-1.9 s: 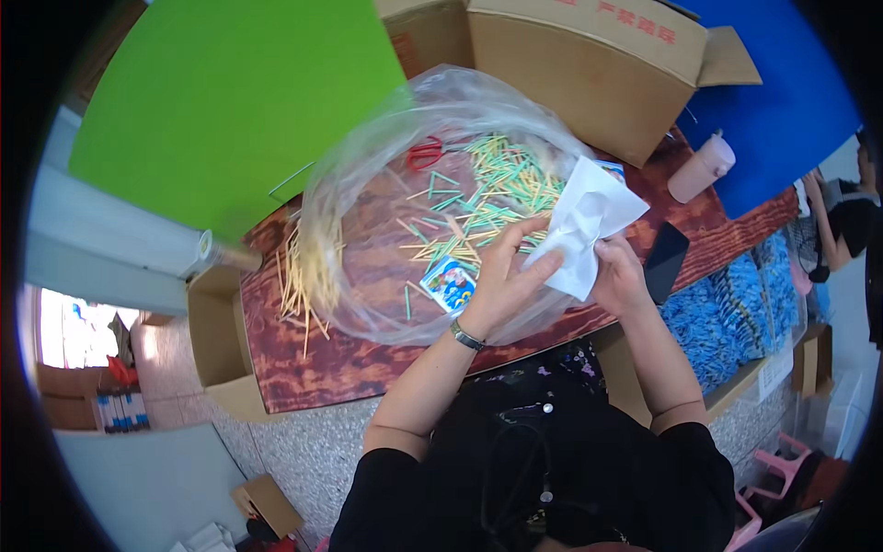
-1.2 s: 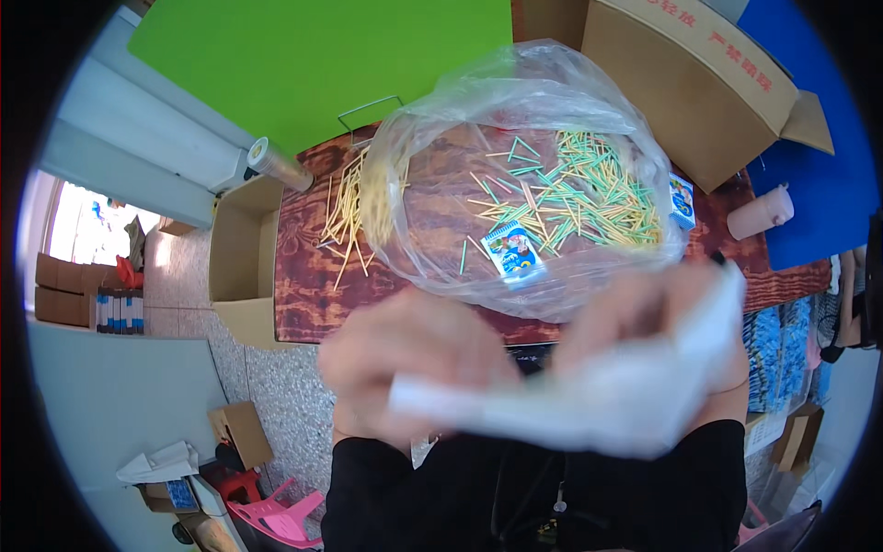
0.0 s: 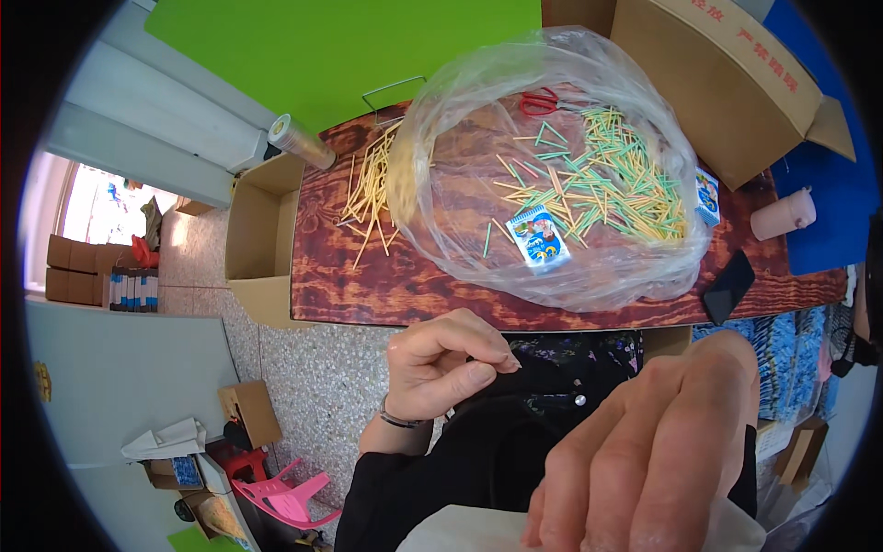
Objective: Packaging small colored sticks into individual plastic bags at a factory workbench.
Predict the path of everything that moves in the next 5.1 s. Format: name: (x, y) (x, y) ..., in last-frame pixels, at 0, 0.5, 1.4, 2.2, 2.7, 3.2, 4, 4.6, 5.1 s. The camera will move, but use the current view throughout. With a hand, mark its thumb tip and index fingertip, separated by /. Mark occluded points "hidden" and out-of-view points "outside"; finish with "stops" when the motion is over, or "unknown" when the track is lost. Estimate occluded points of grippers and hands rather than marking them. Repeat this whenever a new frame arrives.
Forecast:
white paper tissue: (497, 533) (490, 499) (582, 456) (579, 477) (598, 485) (714, 464) (650, 406) (590, 299) hidden
left hand: (488, 371)/(492, 356) (518, 374)/(518, 357) (518, 359)/(521, 342) (270, 550)/(288, 516) unknown
right hand: outside (765, 492)/(695, 527) (731, 540)/(739, 534) unknown

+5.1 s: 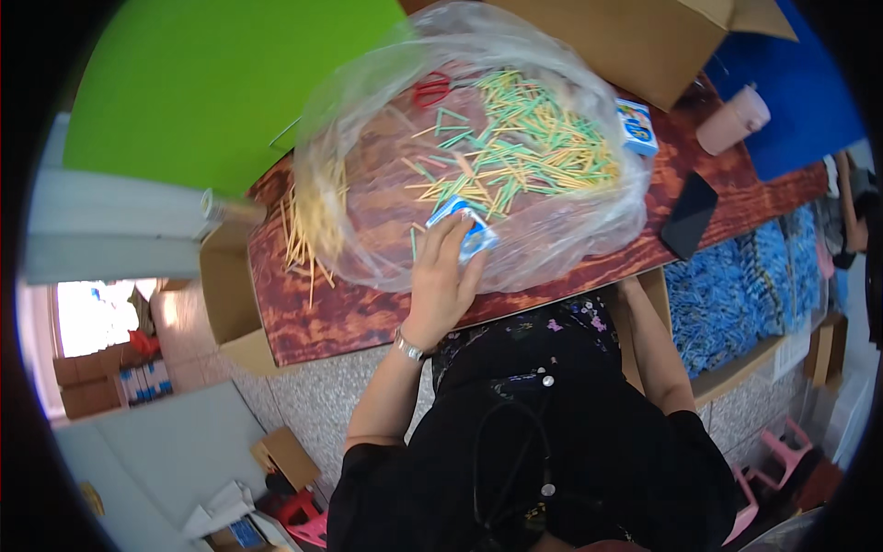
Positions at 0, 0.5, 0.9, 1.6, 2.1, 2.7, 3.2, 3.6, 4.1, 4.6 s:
large clear plastic bag: (469, 155) (469, 155) (408, 189) (413, 177) (444, 141) (427, 182) stops
stack of blue and white packets: (465, 229) (465, 229) (443, 257) (444, 253) (511, 197) (445, 245) (463, 261) stops
left hand: (463, 266)/(454, 242) (474, 304)/(464, 304) (339, 286)/(315, 290) (337, 249)/(343, 248) (348, 97)/(353, 70) (335, 321)/(317, 317) (451, 288)/(444, 270) (446, 251)/(451, 250) (460, 244)/(450, 248) (466, 252)/(447, 261)
right hand: (594, 256)/(589, 246) (447, 238)/(440, 218) (446, 262)/(423, 228) (454, 252)/(435, 211) (524, 200)/(525, 181) (449, 235)/(441, 207) (456, 222)/(444, 213) (439, 238)/(442, 230) (507, 176)/(488, 164) (528, 153)/(523, 150)

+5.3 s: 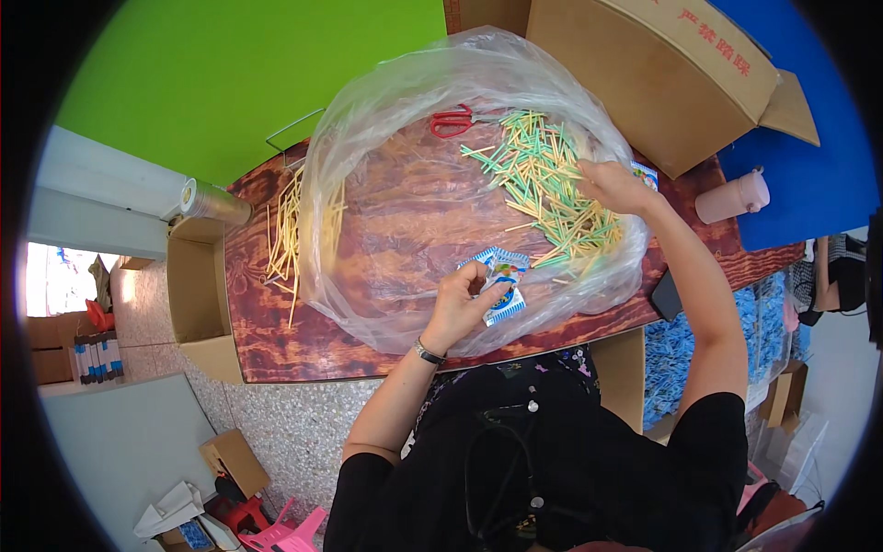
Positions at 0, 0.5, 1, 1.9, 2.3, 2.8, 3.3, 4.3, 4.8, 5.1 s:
blue and white packet: (502, 272) (475, 265) (465, 264) (446, 241) (454, 250) (446, 239) (447, 251) (451, 255) (458, 262) (462, 260)
bunch of yellow and green sticks: hidden (523, 208) (518, 211) (468, 219) (469, 212) (464, 219) (469, 245) (466, 241) (481, 253) (483, 252)
left hand: (497, 287)/(490, 282) (474, 280)/(473, 266) (464, 271)/(450, 262) (456, 253)/(433, 237) (455, 255)/(443, 251) (457, 256)/(439, 238) (452, 258)/(437, 247) (445, 267)/(435, 254) (438, 270)/(435, 258) (440, 274)/(437, 260)
right hand: (583, 186)/(588, 181) (532, 203)/(539, 202) (532, 210)/(530, 198) (487, 228)/(478, 208) (487, 230)/(476, 208) (476, 240)/(476, 218) (489, 250)/(484, 234) (485, 259)/(486, 235) (508, 262)/(511, 244) (513, 249)/(514, 232)

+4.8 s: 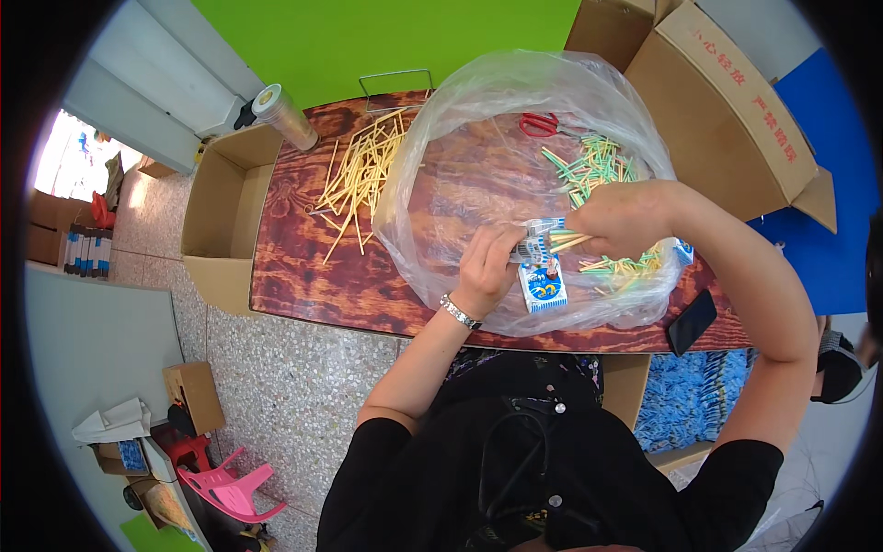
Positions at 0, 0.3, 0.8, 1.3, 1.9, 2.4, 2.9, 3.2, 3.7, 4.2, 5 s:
blue and white packet: (534, 241) (536, 242) (532, 238) (532, 226) (467, 206) (449, 203) stops
bunch of yellow and green sticks: (563, 237) (562, 238) (540, 231) (533, 219) hidden hidden hidden hidden hidden hidden hidden
left hand: (510, 245)/(520, 230) (510, 250)/(520, 233) (534, 250)/(526, 224) (542, 242)/(530, 212) (474, 206)/(471, 193) (437, 183)/(446, 188) (445, 192)/(436, 178) (502, 243)/(499, 221) (522, 280)/(522, 249) (551, 272)/(542, 274) (545, 277)/(527, 278)
right hand: (585, 251)/(589, 237) (590, 242)/(592, 229) (574, 232)/(571, 212) (560, 206)/(540, 193) (447, 264)/(449, 251) (519, 227)/(512, 218) (574, 231)/(577, 214) (550, 259)/(549, 245) (552, 258)/(549, 243) (568, 257)/(567, 247) (595, 190)/(587, 179)

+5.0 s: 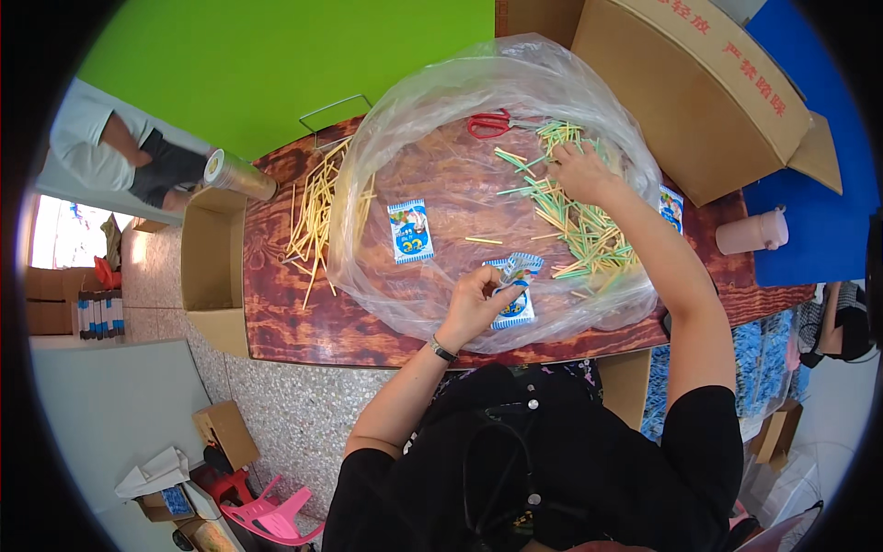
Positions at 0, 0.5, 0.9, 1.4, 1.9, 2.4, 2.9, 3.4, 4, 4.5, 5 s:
blue and white packet: (517, 272) (520, 269) (523, 271) (516, 272) (499, 265) (485, 263) (488, 260) (484, 256) (483, 254) (480, 247) (482, 245)
bunch of yellow and green sticks: hidden hidden hidden hidden hidden (541, 220) (536, 226) (546, 223) (537, 222) (502, 235) (505, 231)
left hand: (516, 289)/(497, 293) (517, 288)/(500, 293) (519, 292)/(507, 294) (510, 290)/(506, 284) (497, 282)/(497, 270) (493, 277)/(491, 266) (489, 276)/(485, 264) (481, 269)/(470, 270) (483, 270)/(468, 269) (481, 260)/(464, 262) (469, 264)/(459, 262)
right hand: (564, 181)/(555, 169) (590, 186)/(594, 175) (583, 197)/(592, 185) (580, 195)/(591, 203) (547, 228)/(554, 224) (553, 229)/(554, 214) (546, 221)/(545, 212) (556, 220)/(564, 221) (533, 236)/(528, 245) (520, 248)/(522, 237) (540, 242)/(552, 243)

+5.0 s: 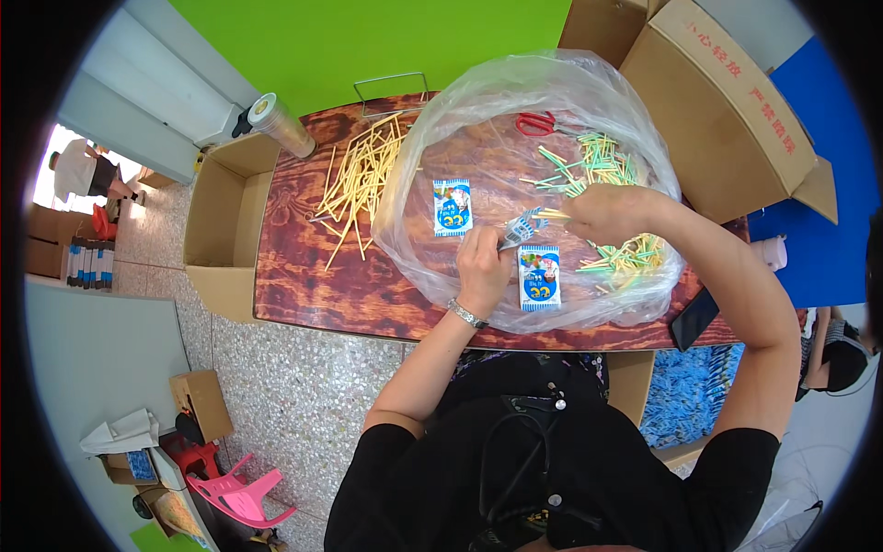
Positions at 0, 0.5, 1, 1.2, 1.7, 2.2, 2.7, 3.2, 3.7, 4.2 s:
blue and white packet: (520, 229) (528, 229) (522, 233) (515, 240) (527, 251) (477, 230) (441, 220) stops
bunch of yellow and green sticks: (550, 215) (543, 224) (525, 229) (517, 236) (531, 246) hidden hidden hidden hidden hidden
left hand: (507, 244)/(502, 240) (510, 245)/(511, 237) (527, 243)/(519, 228) (523, 249)/(517, 234) (532, 257)/(528, 239) (469, 225)/(471, 224) (480, 238)/(470, 217) (527, 274)/(522, 246) (534, 273)/(520, 272) (540, 275)/(527, 272)
right hand: (582, 229)/(590, 233) (576, 230)/(572, 226) (583, 206)/(580, 194) (569, 225)/(566, 211) (570, 231)/(568, 212) (558, 238)/(553, 213) (559, 251)/(557, 243) (554, 258)/(554, 245) (591, 205)/(592, 186) (582, 219)/(590, 201)

